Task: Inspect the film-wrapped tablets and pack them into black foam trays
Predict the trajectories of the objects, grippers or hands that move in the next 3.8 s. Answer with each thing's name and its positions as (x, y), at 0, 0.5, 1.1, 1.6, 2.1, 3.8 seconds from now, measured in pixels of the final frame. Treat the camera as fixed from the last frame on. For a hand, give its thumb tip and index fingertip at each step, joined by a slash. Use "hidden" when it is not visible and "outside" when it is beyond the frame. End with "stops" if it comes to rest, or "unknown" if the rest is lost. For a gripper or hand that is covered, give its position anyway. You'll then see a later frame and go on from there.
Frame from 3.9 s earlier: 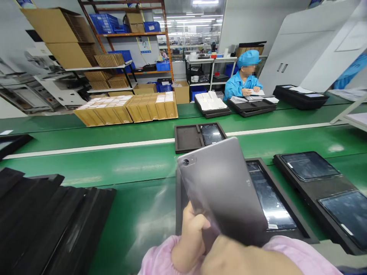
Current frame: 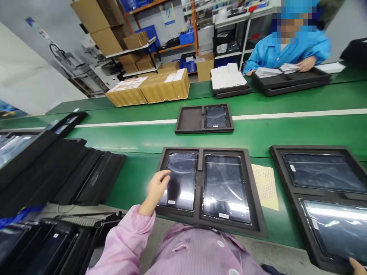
black foam tray: (205, 187) (198, 185) (198, 179) stops
left hand: (172, 179)/(173, 176) (165, 179)/(159, 165) (163, 185)/(162, 191) (173, 168)/(164, 151) (171, 166)/(160, 153) unknown

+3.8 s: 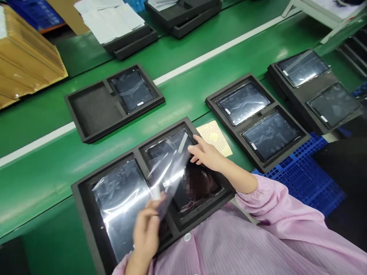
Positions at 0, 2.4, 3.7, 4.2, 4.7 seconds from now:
film-wrapped gray tablet: (123, 206) hidden (130, 215) (119, 244) (105, 256)
film-wrapped gray tablet: (183, 172) (119, 237) (114, 239) (108, 255) (93, 266)
right hand: (188, 149)/(190, 138) (119, 246)/(124, 226) (99, 268)/(95, 217) (69, 209)/(76, 189) (60, 212)/(70, 192)

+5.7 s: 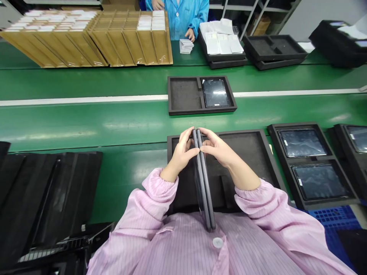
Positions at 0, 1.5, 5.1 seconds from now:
film-wrapped gray tablet: (206, 180) (227, 180) (258, 162)
film-wrapped gray tablet: (201, 180) (209, 169) (174, 172)
right hand: (199, 147)/(196, 129) (216, 178)/(216, 151) (237, 167)/(237, 155)

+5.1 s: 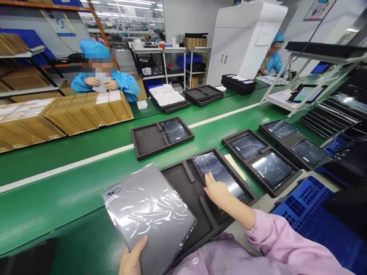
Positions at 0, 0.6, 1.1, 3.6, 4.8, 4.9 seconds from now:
black foam tray: (198, 195) (198, 195) (198, 195) (265, 153) stops
film-wrapped gray tablet: (218, 176) (213, 186) (213, 186) (279, 164) stops
film-wrapped gray tablet: (150, 218) (172, 205) (184, 201) (249, 139) stops
left hand: (148, 236)/(144, 232) (168, 242)/(167, 232) (175, 245)/(176, 236) (168, 213)/(163, 212) (165, 227)/(165, 236) (164, 218)/(160, 216)
right hand: (210, 187)/(208, 176) (185, 199)/(197, 209) (188, 249)/(207, 254) (287, 180)/(296, 183) (203, 212)/(196, 220) (206, 201)/(197, 205)

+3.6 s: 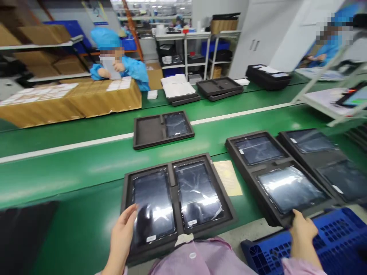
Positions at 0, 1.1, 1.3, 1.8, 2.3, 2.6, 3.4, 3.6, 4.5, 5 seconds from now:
film-wrapped gray tablet: (152, 206) (152, 202) (152, 202) (152, 202) (152, 202) (152, 202) (152, 202) (152, 202) (152, 202) (138, 204)
film-wrapped gray tablet: (198, 192) (198, 188) (198, 188) (198, 188) (198, 188) (198, 188) (198, 188) (198, 188) (200, 192) (156, 208)
left hand: (136, 212)/(135, 208) (136, 223)/(135, 231) (138, 214)/(136, 210) (141, 195)/(126, 185) unknown
right hand: (293, 211)/(305, 218) (165, 225)/(156, 230) (180, 211)/(170, 212) (161, 195)/(165, 197) (174, 218)/(172, 211) (205, 163)/(205, 159) (225, 178)/(222, 177) (207, 175)/(208, 170) (204, 184)/(209, 185) (164, 196)/(167, 195)

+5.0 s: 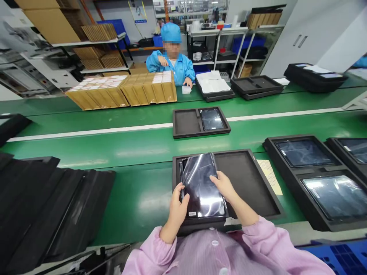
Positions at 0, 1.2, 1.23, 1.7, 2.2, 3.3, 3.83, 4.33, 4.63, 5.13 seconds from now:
film-wrapped gray tablet: (185, 180) (207, 192) (207, 192) (200, 171) (205, 190) (203, 188) (205, 188) (201, 183) (205, 184) (207, 172)
film-wrapped gray tablet: (202, 186) (206, 198) (206, 198) (199, 181) (200, 192) (197, 186) (200, 187) (196, 183) (200, 184) (202, 172)
left hand: (185, 195)/(184, 189) (191, 208)/(191, 193) (191, 209)/(191, 193) (175, 176)/(180, 180) (193, 159)/(192, 150) (194, 159)/(192, 151) (197, 162)/(193, 149) unknown
right hand: (211, 176)/(211, 176) (225, 202)/(221, 188) (225, 202)/(221, 189) (209, 192)/(209, 186) (197, 165)/(197, 165) (195, 161)/(195, 151) (197, 163)/(195, 149) (204, 183)/(200, 167) (197, 146)/(192, 141) (195, 140)/(190, 137)

